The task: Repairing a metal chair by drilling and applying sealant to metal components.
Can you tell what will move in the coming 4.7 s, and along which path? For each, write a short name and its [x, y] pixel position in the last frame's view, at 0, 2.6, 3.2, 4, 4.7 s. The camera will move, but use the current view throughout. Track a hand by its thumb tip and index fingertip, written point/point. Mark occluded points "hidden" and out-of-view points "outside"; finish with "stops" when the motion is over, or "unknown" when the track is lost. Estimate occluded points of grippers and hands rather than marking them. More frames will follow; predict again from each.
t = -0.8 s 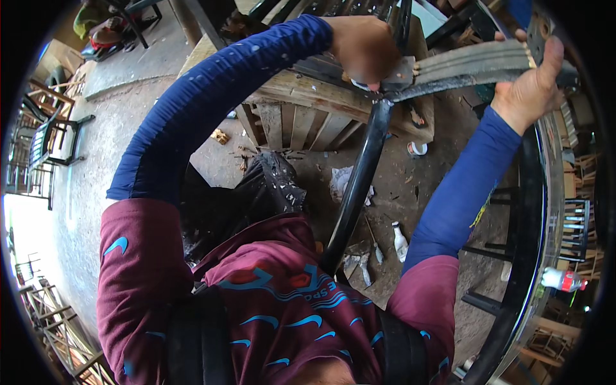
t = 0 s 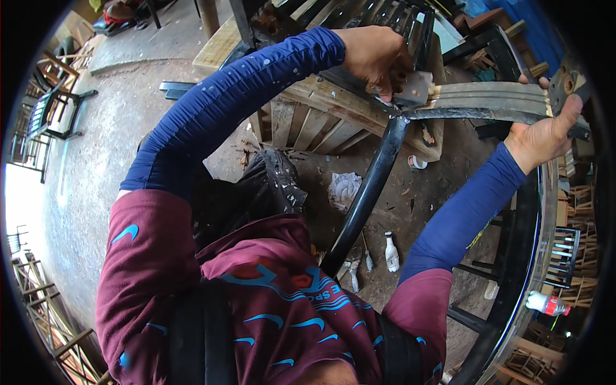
black slat-back chair frame: [399, 117] [450, 146] [399, 121] [399, 117] [400, 123]
wooden corner block with holes: [414, 89] [399, 77] [405, 78] [408, 75] [421, 92]
left hand: [384, 91]/[407, 63] [382, 94]/[411, 57] [392, 95]/[415, 61] [400, 88]/[417, 53] [407, 109]/[432, 78]

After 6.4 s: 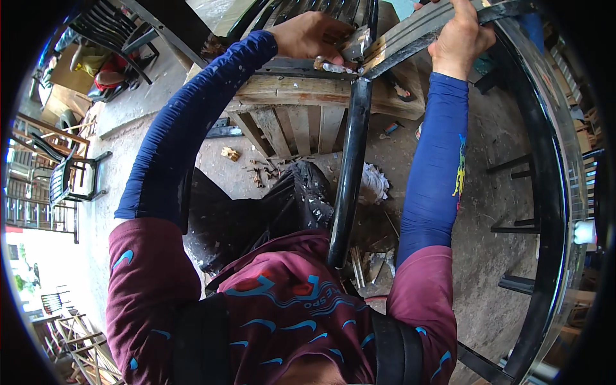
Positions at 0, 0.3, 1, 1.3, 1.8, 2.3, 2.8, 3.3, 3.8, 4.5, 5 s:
wooden corner block with holes: [356, 44] [358, 50] [362, 49] [360, 49] [360, 52] [366, 55] [369, 53] [370, 53] [368, 50] [367, 59] [365, 61]
left hand: [342, 61]/[353, 32] [342, 67]/[353, 31] [347, 69]/[357, 37] [347, 66]/[354, 35] [345, 69]/[358, 34] [347, 71]/[354, 43] [349, 68]/[345, 51] [350, 70]/[349, 50] [349, 71]/[360, 46] [337, 78]/[364, 40] [338, 74]/[361, 42]
right hand: outside outside outside outside [408, 8]/outside [394, 8]/outside [401, 5]/outside [395, 6]/outside [403, 0]/outside [394, 6]/outside [424, 8]/outside

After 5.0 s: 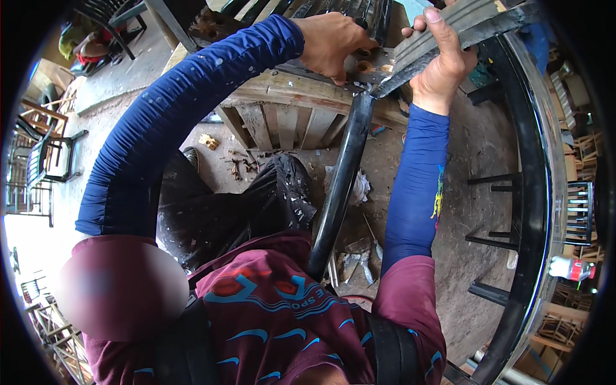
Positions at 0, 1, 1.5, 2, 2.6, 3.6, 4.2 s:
wooden corner block with holes: [372, 66] [371, 65] [371, 66] [357, 63] [384, 66] hidden hidden
left hand: [340, 77]/[371, 45] [340, 83]/[367, 50] [335, 82]/[373, 42] [369, 49]/[376, 37] [364, 76]/[387, 47] [356, 50]/[330, 20] [309, 34]/[349, 45]
right hand: [460, 31]/[447, 15] [434, 34]/[453, 16] [435, 36]/[440, 16] [433, 39]/[444, 26] [432, 42]/[445, 27] [424, 45]/[438, 22] [427, 43]/[435, 24]

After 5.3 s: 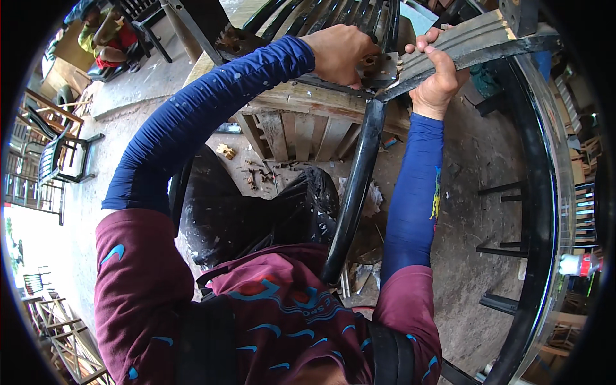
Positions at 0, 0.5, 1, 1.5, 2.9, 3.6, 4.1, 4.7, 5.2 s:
wooden corner block with holes: [379, 67] [373, 59] [387, 72] [389, 75] [369, 67] [364, 73] [371, 69] [375, 73] [369, 68]
left hand: [351, 80]/[375, 49] [354, 79]/[363, 51] [360, 81]/[361, 66] [360, 86]/[369, 64] [339, 81]/[373, 47] [338, 88]/[366, 56] [340, 87]/[367, 60] [341, 85]/[373, 53] [338, 85]/[372, 50]
right hand: [430, 49]/[444, 29] [407, 13]/outside [417, 31]/[428, 6] [434, 49]/[448, 29] [406, 33]/[419, 9] [406, 45]/[419, 27] [397, 46]/[416, 21] [405, 53]/[424, 31] [401, 49]/[418, 29]

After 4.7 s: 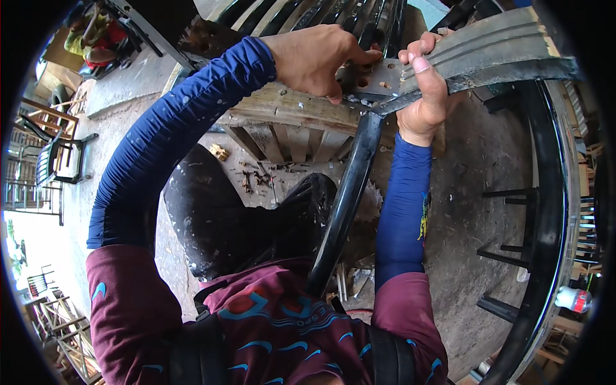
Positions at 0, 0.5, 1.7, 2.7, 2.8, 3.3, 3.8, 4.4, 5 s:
black slat-back chair frame: [372, 116] [372, 116] [377, 113] [397, 130] [379, 119] [360, 108] [345, 108] [322, 83] [326, 84]
wooden corner block with holes: [377, 78] [371, 72] [373, 64] [321, 68] [315, 64] [335, 62] [344, 65] [351, 61] [364, 65]
left hand: [336, 93]/[376, 54] [333, 93]/[375, 50] [338, 94]/[352, 70] [302, 89]/[320, 55] [291, 89]/[314, 51] [297, 75]/[329, 40] [308, 85]/[333, 44] [161, 118]/[179, 119] [148, 143]/[122, 115]
right hand: [417, 61]/[442, 33] [413, 55]/[435, 30] [400, 38]/[412, 28] [416, 50]/[428, 19] [383, 30]/[400, 6] [373, 37]/[392, 11] [374, 47]/[394, 18] [397, 54]/[410, 17] [406, 56]/[407, 18]

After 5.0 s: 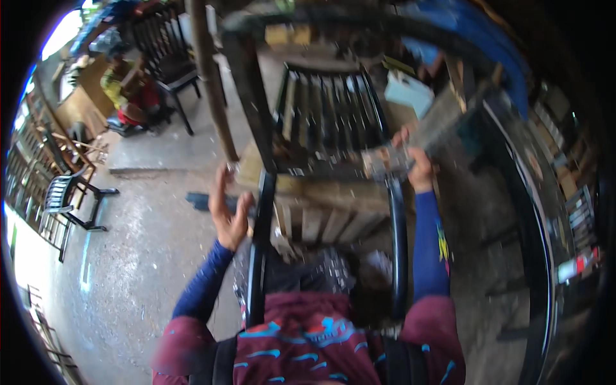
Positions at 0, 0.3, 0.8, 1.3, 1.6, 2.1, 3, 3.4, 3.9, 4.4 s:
black slat-back chair frame: [366, 173] [398, 175] [396, 180] [393, 181] [394, 182] [393, 181] [379, 177] [368, 172] [368, 170] [376, 174]
wooden corner block with holes: [387, 160] [390, 155] [393, 156] [393, 157] [388, 155] [392, 160] hidden hidden [364, 146] [376, 148]
left hand: [251, 194]/[229, 166] [366, 175]/[371, 140] [380, 174]/[383, 149] [374, 174]/[380, 151] [371, 176]/[381, 145] [375, 175]/[378, 153] [360, 168]/[356, 154] [353, 166]/[354, 151] [351, 168]/[354, 146] [367, 169]/[372, 139]
right hand: [412, 152]/[410, 127] [416, 145]/[417, 118] [412, 146]/[412, 122] [410, 144]/[410, 125] [413, 141]/[412, 119] [413, 147]/[414, 124] [388, 130]/[389, 123] [379, 134]/[379, 123] [385, 133]/[381, 124] [390, 141]/[391, 130]

